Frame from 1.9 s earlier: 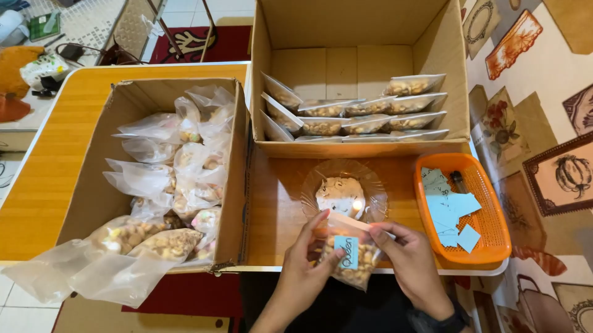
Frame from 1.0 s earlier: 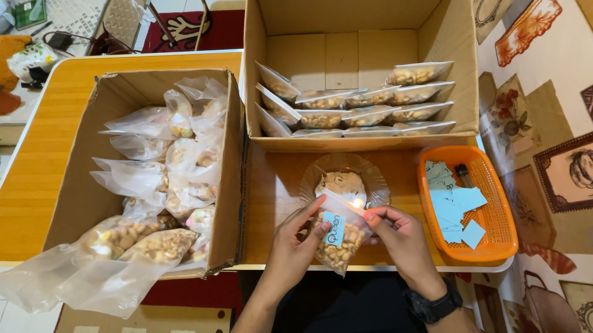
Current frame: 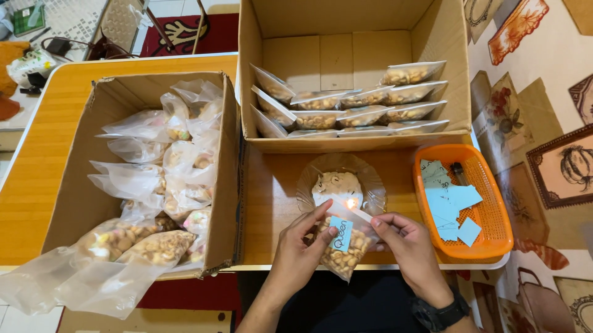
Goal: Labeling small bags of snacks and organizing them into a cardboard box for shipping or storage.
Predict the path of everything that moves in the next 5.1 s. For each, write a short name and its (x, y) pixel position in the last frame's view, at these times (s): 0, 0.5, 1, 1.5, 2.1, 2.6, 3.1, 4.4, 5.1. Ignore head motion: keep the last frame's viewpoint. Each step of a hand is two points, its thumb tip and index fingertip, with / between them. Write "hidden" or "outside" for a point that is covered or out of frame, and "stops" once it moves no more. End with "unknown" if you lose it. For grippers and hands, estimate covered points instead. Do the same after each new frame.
peanut bag with blue Queen label: (346, 239) (351, 244) (358, 248) (365, 263) (353, 277) (350, 273) (354, 281) (353, 287) (352, 274)
left hand: (335, 229)/(332, 201) (342, 232)/(339, 203) (349, 235)/(345, 206) (357, 260)/(356, 223) (353, 264)/(352, 261) (337, 272)/(334, 266) (333, 275)/(335, 276) (348, 275)/(347, 272) (315, 251)/(316, 226)
right hand: (375, 222)/(368, 223) (380, 226)/(375, 228) (387, 230)/(380, 233) (389, 244)/(380, 239) (359, 273)/(357, 263) (374, 270)/(381, 254) (383, 270)/(381, 267) (353, 284)/(350, 278) (363, 264)/(362, 260)

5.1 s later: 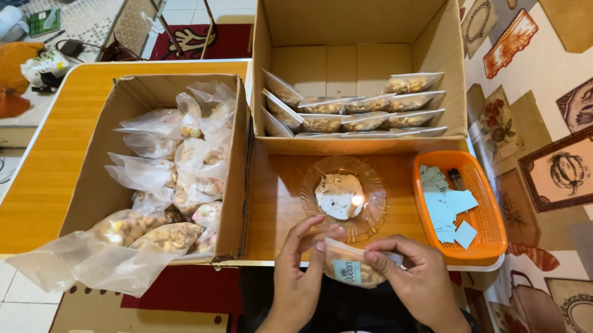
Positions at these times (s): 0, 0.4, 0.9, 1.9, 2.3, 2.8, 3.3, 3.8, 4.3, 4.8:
peanut bag with blue Queen label: (357, 265) (358, 271) (359, 272) (368, 244) (371, 245) (355, 265) (358, 274) (356, 240) (357, 223) (349, 227)
left hand: (323, 240)/(324, 217) (331, 240)/(351, 238) (328, 243)/(316, 199) (356, 234)/(349, 204) (358, 236)/(351, 206) (340, 239)/(343, 233) (316, 244)/(307, 212) (343, 242)/(340, 234) (335, 232)/(335, 231) (309, 220)/(321, 221)
right hand: (366, 256)/(366, 254) (362, 258)/(361, 257) (364, 257)/(364, 257) (381, 223)/(381, 220) (383, 223)/(383, 221) (364, 253)/(361, 252) (365, 260)/(362, 259) (374, 240)/(377, 235) (389, 208)/(391, 214) (384, 234)/(382, 239)

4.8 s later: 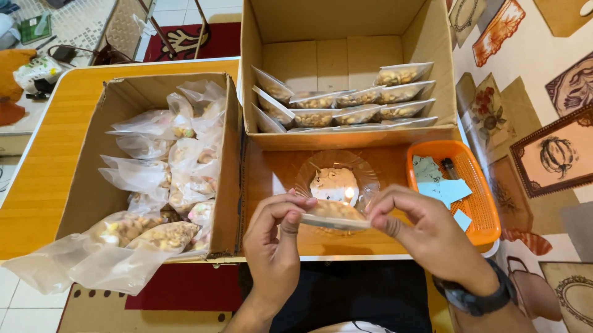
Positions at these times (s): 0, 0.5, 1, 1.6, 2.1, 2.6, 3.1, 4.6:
peanut bag with blue Queen label: (335, 216) (343, 287) (363, 242) (374, 126) (359, 53) (356, 73) (350, 79) (350, 79)
left hand: (295, 210)/(308, 211) (335, 228)/(341, 239) (344, 221)/(357, 210) (331, 114)/(344, 115) (331, 39)/(339, 40) (326, 77)/(335, 82) (338, 96)/(326, 105) (105, 225)/(108, 224)
right hand: (371, 221)/(371, 227) (388, 264)/(353, 264) (382, 240)/(378, 234) (404, 120)/(393, 116) (382, 38)/(379, 41) (374, 66)/(375, 69) (345, 74)/(355, 77) (160, 269)/(157, 232)

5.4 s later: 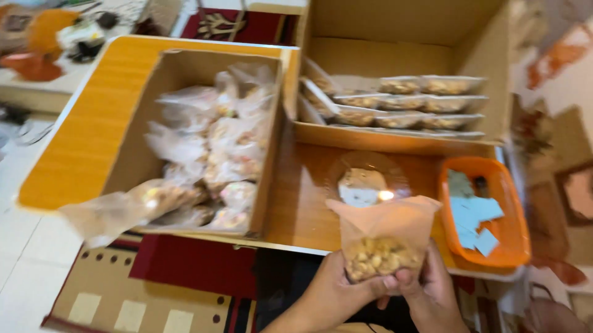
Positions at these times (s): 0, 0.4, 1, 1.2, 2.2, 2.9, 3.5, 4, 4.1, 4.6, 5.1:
clear bag of peanuts: (382, 239) (393, 237) (391, 219) (379, 217) (357, 218) (360, 214) (357, 214) (357, 213) (358, 216) (360, 216) (355, 218)
left hand: (398, 280)/(395, 271) (406, 258)/(401, 244) (413, 279)/(401, 240) (396, 262)/(385, 235) (385, 263)/(381, 233) (386, 241)/(375, 199) (383, 243)/(375, 200) (381, 239)/(373, 201) (384, 241)/(373, 202) (376, 235)/(374, 205) (366, 230)/(368, 204)
right hand: (403, 274)/(397, 237) (395, 277)/(402, 238) (418, 261)/(390, 249) (385, 279)/(380, 253) (385, 281)/(370, 283) (377, 273)/(363, 287) (373, 271)/(355, 280) (372, 269)/(355, 274) (364, 273)/(360, 282) (357, 278)/(350, 286) (361, 284)/(343, 279)

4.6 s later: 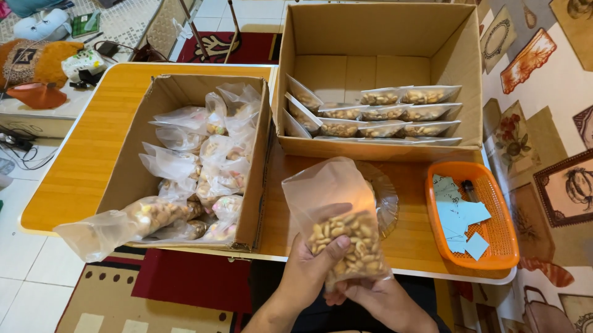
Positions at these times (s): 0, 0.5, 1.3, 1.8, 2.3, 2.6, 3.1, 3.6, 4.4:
clear bag of peanuts: (338, 223) (331, 224) (333, 231) (353, 238) (398, 216) (406, 220) (372, 237) (370, 257) (388, 263)
left hand: (348, 239)/(349, 211) (337, 235)/(341, 210) (340, 240)/(348, 216) (353, 256)/(368, 252) (359, 268)/(361, 228) (364, 273)/(367, 262) (362, 276)/(365, 246) (366, 290)/(368, 270) (380, 301)/(381, 279)
right hand: (339, 284)/(334, 292) (341, 289)/(326, 285) (371, 270)/(351, 290) (374, 271)/(361, 247) (385, 257)/(384, 233) (388, 257)/(393, 225) (373, 263)/(360, 250) (412, 219)/(399, 220) (378, 186)/(366, 189)

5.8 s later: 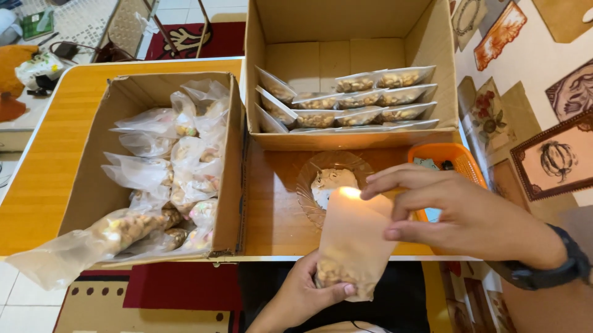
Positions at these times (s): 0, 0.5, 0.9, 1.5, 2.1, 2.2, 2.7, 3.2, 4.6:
clear bag of peanuts: (354, 246) (350, 250) (375, 250) (368, 247) (352, 246) (352, 247) (346, 263) (342, 243) (340, 260)
light blue paper label: hidden hidden (449, 218) (468, 204) (365, 248) (362, 255) (351, 271) (339, 263) (338, 286)
left hand: (355, 289)/(352, 258) (350, 290)/(347, 263) (373, 289)/(367, 264) (365, 286)/(359, 261) (350, 284)/(346, 255) (350, 286)/(346, 254) (353, 292)/(350, 263) (338, 274)/(339, 260) (322, 262)/(340, 251)
right hand: (388, 230)/(395, 243) (441, 210)/(439, 196) (451, 213)/(445, 205) (467, 212)/(461, 199) (376, 233)/(369, 232) (369, 235)/(365, 241) (369, 246)/(374, 245) (354, 283)/(343, 232) (349, 270)/(380, 266)

